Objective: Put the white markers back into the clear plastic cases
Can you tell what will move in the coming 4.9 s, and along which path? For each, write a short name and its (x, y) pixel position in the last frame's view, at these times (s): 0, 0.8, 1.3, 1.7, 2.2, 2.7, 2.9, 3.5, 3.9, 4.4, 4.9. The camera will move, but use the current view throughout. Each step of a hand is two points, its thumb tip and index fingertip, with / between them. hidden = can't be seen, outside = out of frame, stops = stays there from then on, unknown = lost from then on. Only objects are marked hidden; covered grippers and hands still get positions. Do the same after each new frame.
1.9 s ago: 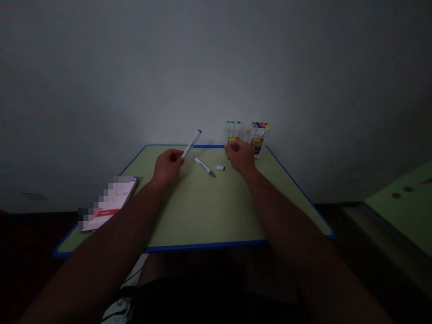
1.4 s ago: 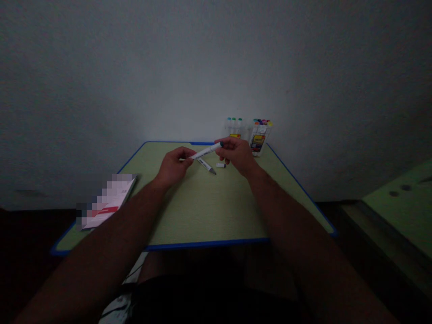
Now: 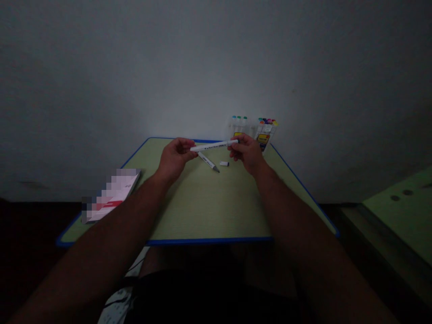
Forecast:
left hand: (198, 154)/(192, 145) (197, 150)/(193, 144) (196, 146)/(193, 144) (194, 144)/(192, 141) stops
right hand: (229, 144)/(232, 140) (229, 146)/(231, 145) (230, 140)/(233, 147) (227, 144)/(232, 150) (226, 147)/(231, 149) (225, 148)/(230, 148) (225, 148)/(231, 148) stops

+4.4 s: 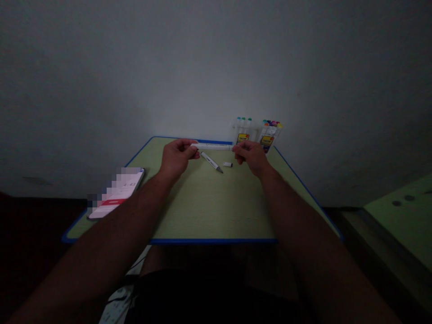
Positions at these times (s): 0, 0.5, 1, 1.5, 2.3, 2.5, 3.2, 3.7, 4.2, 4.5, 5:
white marker with dark teal end: (214, 147) (214, 146) (210, 149) (199, 149) (209, 157) (208, 157) (210, 157) (213, 153) (213, 149) (212, 147) (210, 153)
left hand: (198, 147)/(196, 144) (198, 146)/(196, 144) (207, 151)/(203, 143) (206, 150)/(204, 143) (210, 160)/(214, 152) (211, 160)/(215, 154) (213, 160)/(215, 152) (209, 159)/(209, 154) (206, 152)/(203, 146) stops
right hand: (231, 146)/(236, 152) (231, 147)/(236, 152) (224, 154)/(225, 151) (223, 152)/(223, 150) (216, 154)/(219, 156) (216, 155)/(220, 157) (215, 156)/(220, 155) (223, 148)/(228, 148) (233, 149)/(235, 145) (228, 153)/(229, 149) (215, 162)/(214, 157)

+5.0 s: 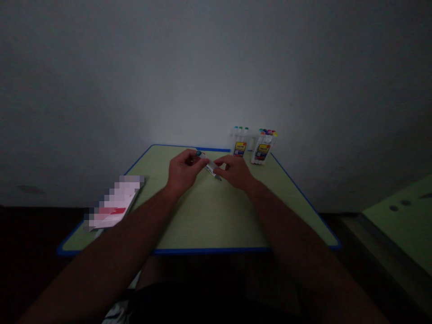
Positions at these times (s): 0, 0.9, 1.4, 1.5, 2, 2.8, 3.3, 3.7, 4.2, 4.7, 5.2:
white marker with dark teal end: (209, 162) (221, 156) (222, 152) (227, 149) (252, 129) (243, 135) (236, 141) stops
left hand: (208, 160)/(203, 157) (206, 165)/(207, 162) (194, 163)/(196, 160) (193, 166)/(195, 163) (199, 176)/(197, 173) (199, 177)/(197, 174) (199, 177)/(197, 174) (199, 177)/(197, 174) (199, 177)/(197, 174) (199, 176)/(197, 174) (200, 174)/(198, 168)
right hand: (214, 170)/(212, 165) (231, 146)/(236, 146) (240, 144)/(244, 144) (244, 142)/(248, 142) (273, 124)/(278, 128) (250, 123)/(252, 122) (242, 128)/(244, 128) (241, 126)/(242, 128) (249, 120)/(249, 122) (243, 140)/(243, 146) (232, 169)/(229, 164)

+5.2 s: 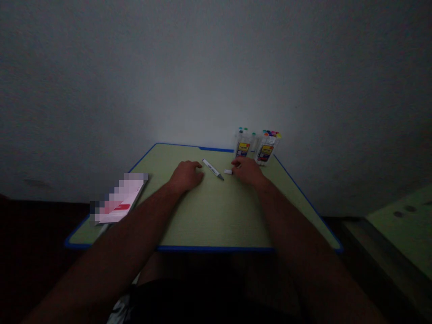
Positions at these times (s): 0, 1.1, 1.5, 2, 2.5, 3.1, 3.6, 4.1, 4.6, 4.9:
uncapped white marker with grey tip: (213, 169) (211, 176) (211, 179) (211, 180) (206, 153) (213, 162) (216, 166) (221, 160) stops
left hand: (202, 173)/(201, 167) (201, 176)/(209, 168) (204, 177)/(209, 176) (201, 179)/(206, 178) (204, 162)/(204, 161) (212, 165)/(214, 166) (219, 167)/(217, 171) (216, 177)/(217, 170) stops
right hand: (234, 169)/(232, 164) (232, 167)/(230, 162) (235, 165)/(231, 162) (235, 165)/(232, 163) (236, 155)/(234, 154) (218, 160)/(217, 159) (218, 159)/(220, 164) (223, 154)/(226, 159) stops

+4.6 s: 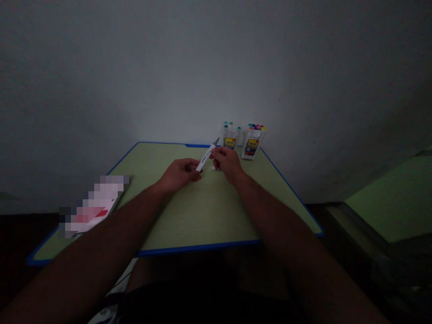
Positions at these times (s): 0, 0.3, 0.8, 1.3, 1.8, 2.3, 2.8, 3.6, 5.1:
uncapped white marker with grey tip: (207, 157) (206, 157) (207, 157) (207, 157) (201, 160) (192, 153) (192, 153) (192, 153) (195, 155)
small white marker cap: (215, 168) (215, 168) (215, 168) (215, 168) (215, 168) (215, 168) (215, 167) (215, 166) (217, 152)
left hand: (201, 175)/(203, 168) (200, 177)/(204, 167) (200, 175)/(202, 165) (200, 174)/(202, 165) (201, 169)/(200, 164) (193, 162)/(191, 158) (189, 166)/(192, 156) stops
right hand: (210, 149)/(212, 154) (210, 148)/(212, 154) (211, 151)/(213, 154) (209, 152)/(209, 153) (202, 157)/(204, 164) (218, 162)/(214, 158) (219, 170)/(215, 163) (217, 168)/(215, 167) (217, 151)/(214, 151)

